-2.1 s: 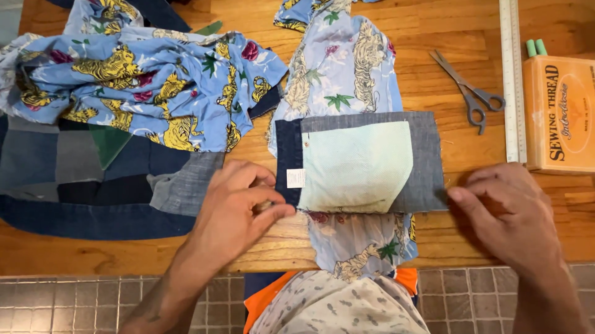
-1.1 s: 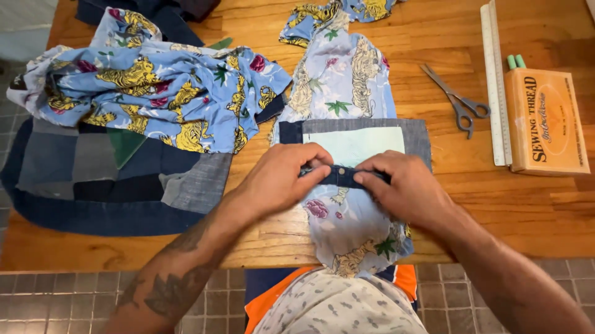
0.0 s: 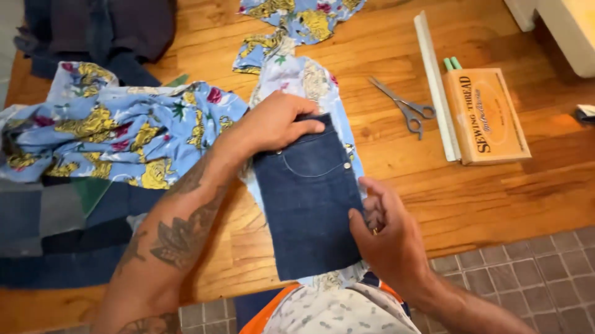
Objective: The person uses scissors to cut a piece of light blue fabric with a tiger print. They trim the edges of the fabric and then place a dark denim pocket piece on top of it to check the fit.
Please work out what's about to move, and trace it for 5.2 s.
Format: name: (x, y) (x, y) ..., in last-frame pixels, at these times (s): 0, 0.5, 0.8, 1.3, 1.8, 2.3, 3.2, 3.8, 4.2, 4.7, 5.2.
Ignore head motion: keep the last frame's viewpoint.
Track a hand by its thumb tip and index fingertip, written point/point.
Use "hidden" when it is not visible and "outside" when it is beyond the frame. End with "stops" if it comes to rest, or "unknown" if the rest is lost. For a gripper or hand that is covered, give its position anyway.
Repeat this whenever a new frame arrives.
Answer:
dark denim pocket piece: (309, 199) (310, 189) (309, 188) (310, 190) (310, 193) (308, 186) (308, 188) (308, 189) (309, 189) (309, 195) (320, 178)
left hand: (321, 126)/(310, 128) (325, 117)/(315, 121) (323, 118)/(311, 122) (324, 119)/(314, 121) (326, 119)/(318, 120) (326, 117)/(320, 118) (303, 82)/(322, 115) (298, 77)/(321, 116) (319, 109)/(312, 121) (317, 127)/(314, 128) (321, 104)/(325, 105)
right hand: (355, 212)/(361, 181) (357, 221)/(362, 192) (353, 223)/(362, 201) (353, 221)/(363, 202) (358, 219)/(366, 202) (360, 217)/(368, 202) (360, 218)/(370, 202) (358, 219)/(370, 201) (357, 218)/(368, 200) (356, 223)/(356, 204) (366, 215)/(369, 200)

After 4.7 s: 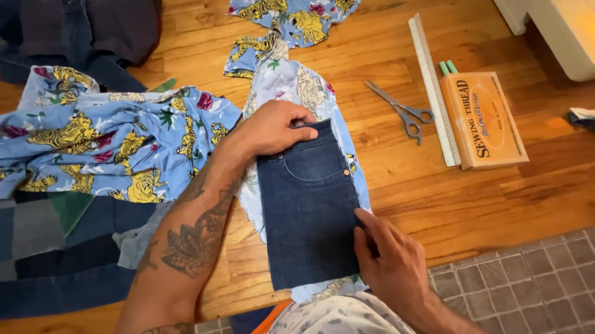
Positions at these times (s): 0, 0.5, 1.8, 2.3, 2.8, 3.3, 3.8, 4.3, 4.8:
dark denim pocket piece: (309, 206) (320, 188) (320, 168) (320, 169) (322, 206) (340, 264) (346, 307) (323, 145) (325, 195)
light blue tiger-print fabric strip: (290, 85) (290, 85) (296, 81) (301, 85) (298, 118) (318, 175) (319, 182) (319, 182) (269, 202)
left hand: (314, 134)/(311, 136) (319, 111)/(322, 112) (275, 35)/(278, 28) (275, 91)/(246, 85) (314, 203)/(268, 144) (337, 305)/(285, 223) (310, 307)/(311, 295) (297, 104)/(272, 74) (316, 280)/(276, 241)
right hand: (358, 233)/(358, 214) (370, 226)/(372, 210) (327, 105)/(346, 104) (335, 82)/(347, 87) (317, 229)/(328, 171) (350, 233)/(355, 211) (374, 295)/(381, 288) (355, 121)/(375, 94) (368, 300)/(365, 286)

